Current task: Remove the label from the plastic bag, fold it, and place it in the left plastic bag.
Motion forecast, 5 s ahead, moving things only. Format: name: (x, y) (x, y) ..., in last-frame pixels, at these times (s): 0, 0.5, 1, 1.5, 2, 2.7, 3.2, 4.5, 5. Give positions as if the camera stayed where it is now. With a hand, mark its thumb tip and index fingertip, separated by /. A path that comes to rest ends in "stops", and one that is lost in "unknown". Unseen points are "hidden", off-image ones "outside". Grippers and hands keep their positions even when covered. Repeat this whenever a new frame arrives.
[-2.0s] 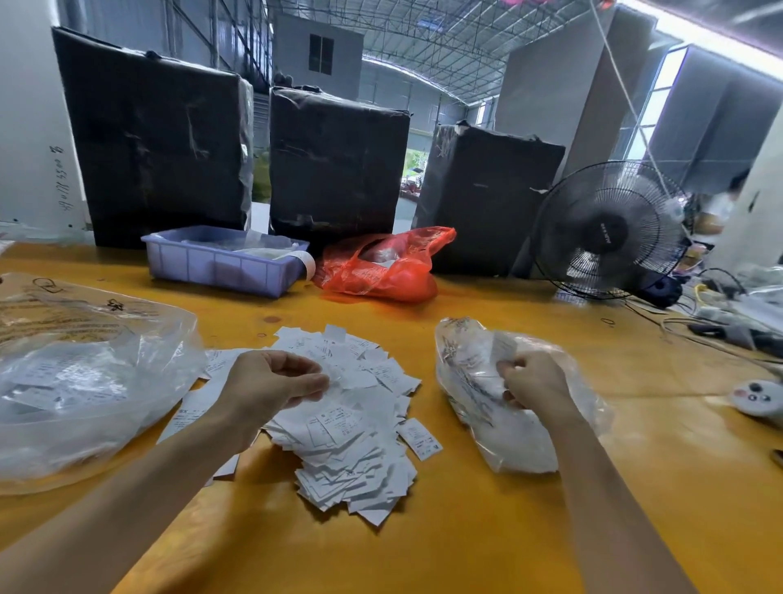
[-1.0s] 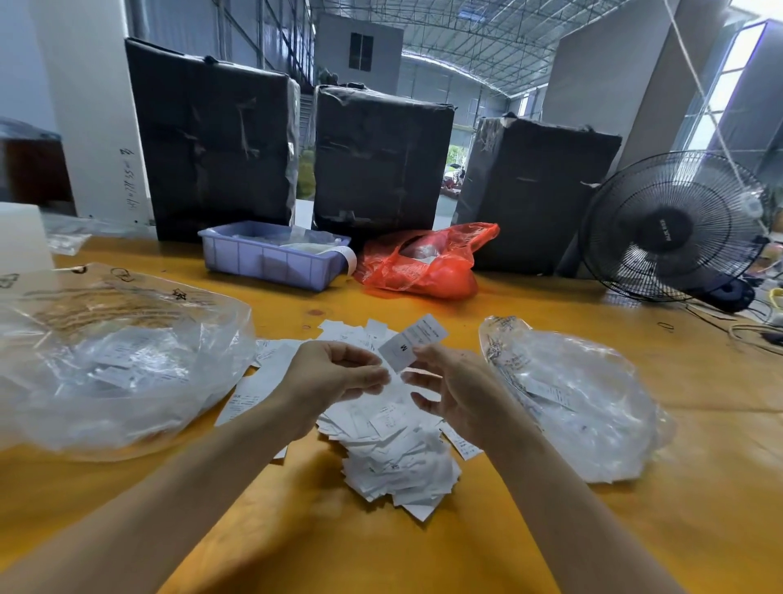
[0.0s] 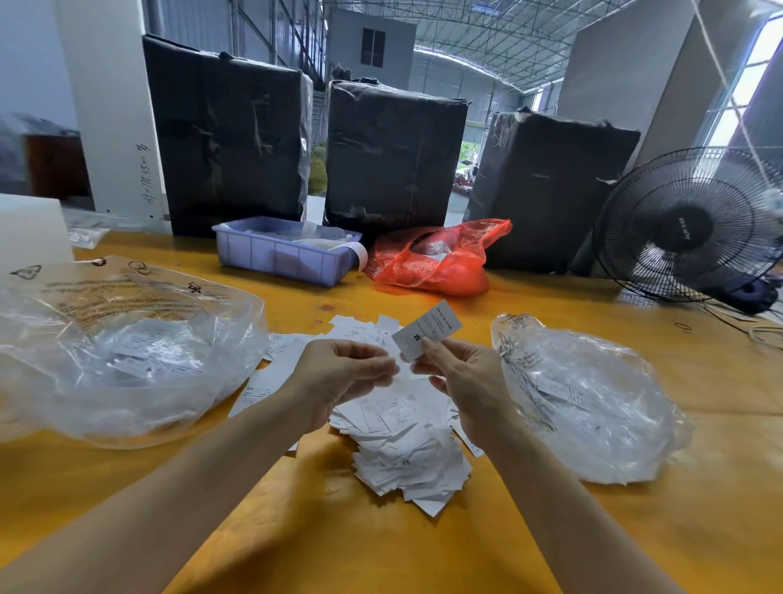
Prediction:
right hand: (421, 337)/(410, 339) (425, 336)/(409, 340) (420, 338)/(404, 349) (422, 339)/(408, 345) (407, 347)/(406, 348) (397, 352)/(404, 347) (396, 358)/(402, 348) (402, 351)/(403, 344) (400, 351)/(405, 344)

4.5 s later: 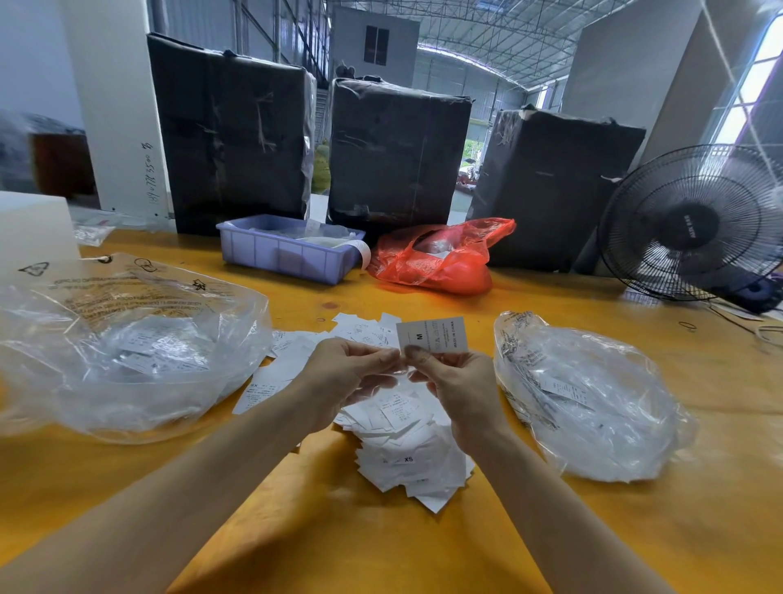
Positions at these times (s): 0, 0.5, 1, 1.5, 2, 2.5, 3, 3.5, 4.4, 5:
white paper label marked M: (432, 337) (429, 338) (433, 336) (426, 341) (418, 354) (416, 355) (387, 370) (384, 371) hidden hidden
small clear plastic sleeve: (400, 364) (399, 362) (401, 363) (390, 361) (387, 364) (390, 365) (380, 378) (380, 378) hidden hidden
left hand: (399, 354)/(403, 357) (398, 350)/(401, 354) (398, 352)/(404, 357) (393, 344)/(399, 347) (389, 342)/(389, 353) (394, 344)/(397, 350) (395, 341)/(396, 352) (393, 335)/(398, 345) (155, 326)/(147, 316) (340, 320)/(338, 309)
right hand: (405, 348)/(406, 342) (403, 349)/(408, 342) (405, 346)/(409, 338) (402, 356)/(404, 346) (392, 376)/(391, 373) (409, 348)/(413, 336) (382, 375)/(383, 348) (396, 357)/(400, 343) (451, 334)/(445, 330) (552, 373)/(564, 368)

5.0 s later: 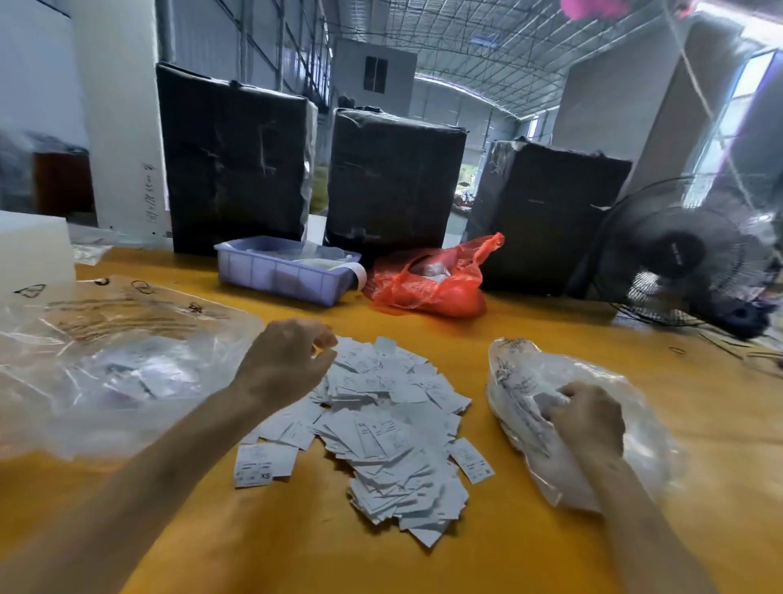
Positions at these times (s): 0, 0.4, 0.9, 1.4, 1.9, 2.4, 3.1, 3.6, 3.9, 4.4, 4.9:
white printed paper label: (549, 404) (540, 375) (407, 407) hidden hidden hidden hidden hidden hidden hidden hidden
small clear plastic sleeve: hidden hidden hidden hidden hidden hidden hidden (421, 389) (405, 407) (385, 391) (387, 390)
left hand: (336, 345)/(334, 334) (377, 403)/(381, 396) (399, 441)/(399, 400) (338, 378)/(336, 368) (348, 379)/(344, 359) (353, 384)/(354, 366) (356, 383)/(359, 364) (407, 345)/(408, 373) (398, 391)/(393, 395) (382, 388)/(375, 382) (395, 380)/(383, 390)
right hand: (546, 400)/(558, 395) (515, 380)/(539, 360) (388, 436)/(405, 380) (538, 360)/(537, 351) (548, 408)/(572, 422) (556, 413)/(569, 426) (555, 402)/(557, 393) (420, 369)/(411, 377) (407, 368)/(401, 396) (576, 370)/(575, 369) (429, 371)/(444, 351)

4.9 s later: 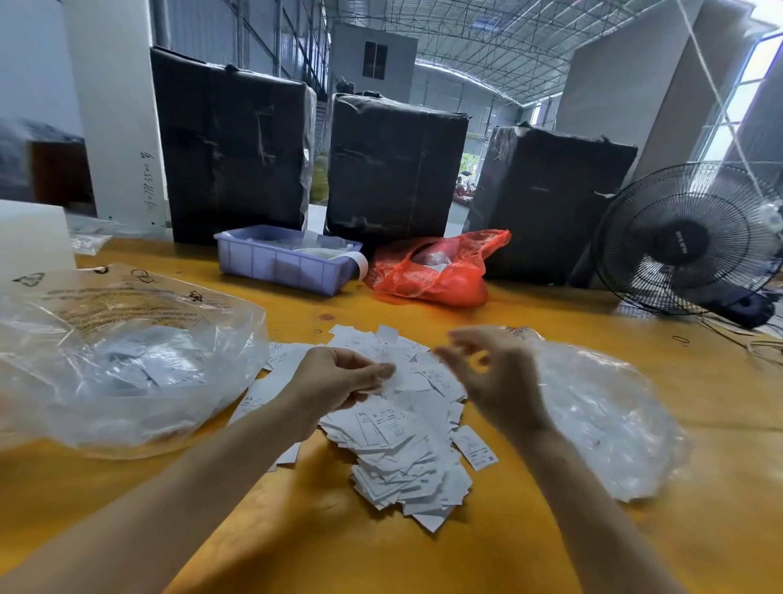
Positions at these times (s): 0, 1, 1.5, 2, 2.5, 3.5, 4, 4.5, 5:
small clear plastic sleeve: (389, 377) (397, 387) (359, 372) (380, 369) (387, 386) (391, 382) (395, 386) (385, 389) (381, 400)
white printed paper label: hidden hidden hidden hidden hidden (426, 361) (425, 364) (408, 388) (398, 391)
left hand: (397, 368)/(385, 378) (401, 381)/(398, 379) (360, 359)/(361, 363) (382, 357)/(365, 364) (386, 387)/(370, 349) (390, 376)/(390, 380) (394, 377)/(399, 387) (389, 374)/(392, 380) (402, 387)/(398, 379)
right hand: (432, 358)/(446, 339) (393, 385)/(405, 367) (366, 438)/(394, 413) (416, 383)/(410, 369) (395, 381)/(395, 387) (425, 363)/(427, 353) (427, 357)/(427, 342) (407, 382)/(404, 371) (390, 392)/(399, 366)

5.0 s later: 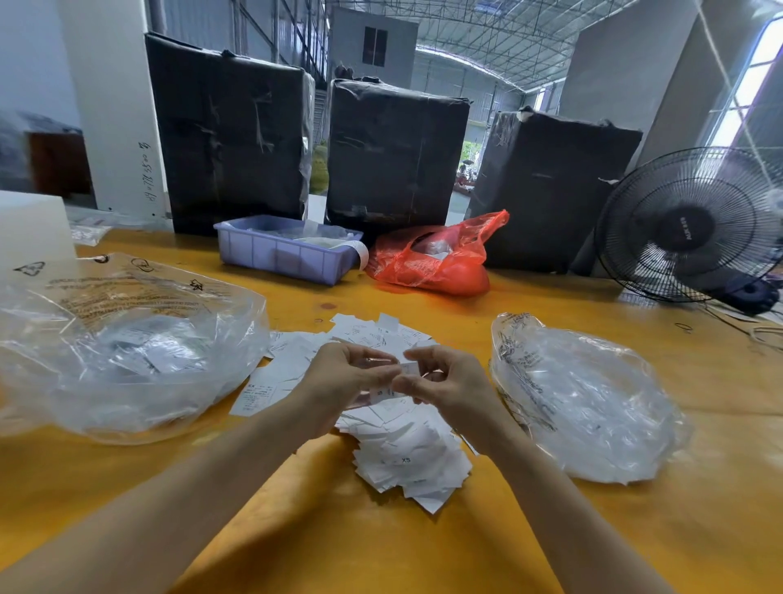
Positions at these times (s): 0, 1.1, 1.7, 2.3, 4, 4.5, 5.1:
small clear plastic sleeve: (382, 386) (403, 364) (398, 378) (379, 392) hidden hidden hidden
white printed paper label: (399, 377) (408, 361) (401, 375) (380, 391) hidden hidden hidden
small clear plastic sleeve: hidden hidden hidden hidden hidden (434, 337) (397, 389)
left hand: (402, 373)/(399, 365) (390, 346)/(395, 363) (400, 364)/(401, 375) (390, 347)/(390, 366) (224, 306)/(201, 287) (418, 312)/(425, 351) (390, 377)/(393, 384)
right hand: (391, 378)/(399, 353) (427, 348)/(414, 361) (412, 366)/(408, 347) (386, 378)/(393, 362) (586, 388)/(585, 395) (439, 343)/(433, 355) (405, 368)/(394, 397)

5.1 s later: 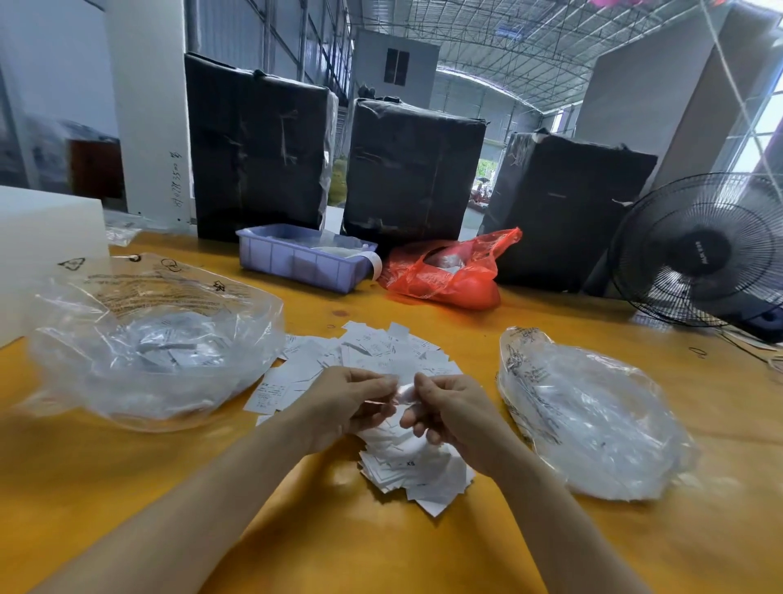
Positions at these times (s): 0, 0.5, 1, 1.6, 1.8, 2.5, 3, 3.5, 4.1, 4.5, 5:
small clear plastic sleeve: (405, 394) (390, 387) (405, 384) (405, 379) (400, 380) (372, 369) (371, 367) (409, 374) (418, 385) (423, 386) (425, 401)
white printed paper label: hidden hidden hidden hidden hidden hidden hidden (442, 388) (457, 375) (477, 356) (463, 362)
left hand: (398, 383)/(401, 390) (390, 376)/(386, 386) (397, 373)/(388, 387) (370, 374)/(384, 364) (387, 386)/(396, 344) (369, 357)/(364, 357) (368, 361)/(369, 357) (411, 367)/(414, 365) (412, 375)/(419, 373) (420, 377)/(421, 384) (427, 395)/(421, 402)
right hand: (413, 375)/(402, 402) (389, 388)/(403, 370) (417, 370)/(415, 382) (425, 369)/(420, 374) (420, 379)/(417, 384) (410, 381)/(414, 389) (378, 404)/(398, 396) (437, 389)/(443, 391) (452, 374)/(460, 395) (468, 354)/(488, 330) (453, 364)/(457, 351)

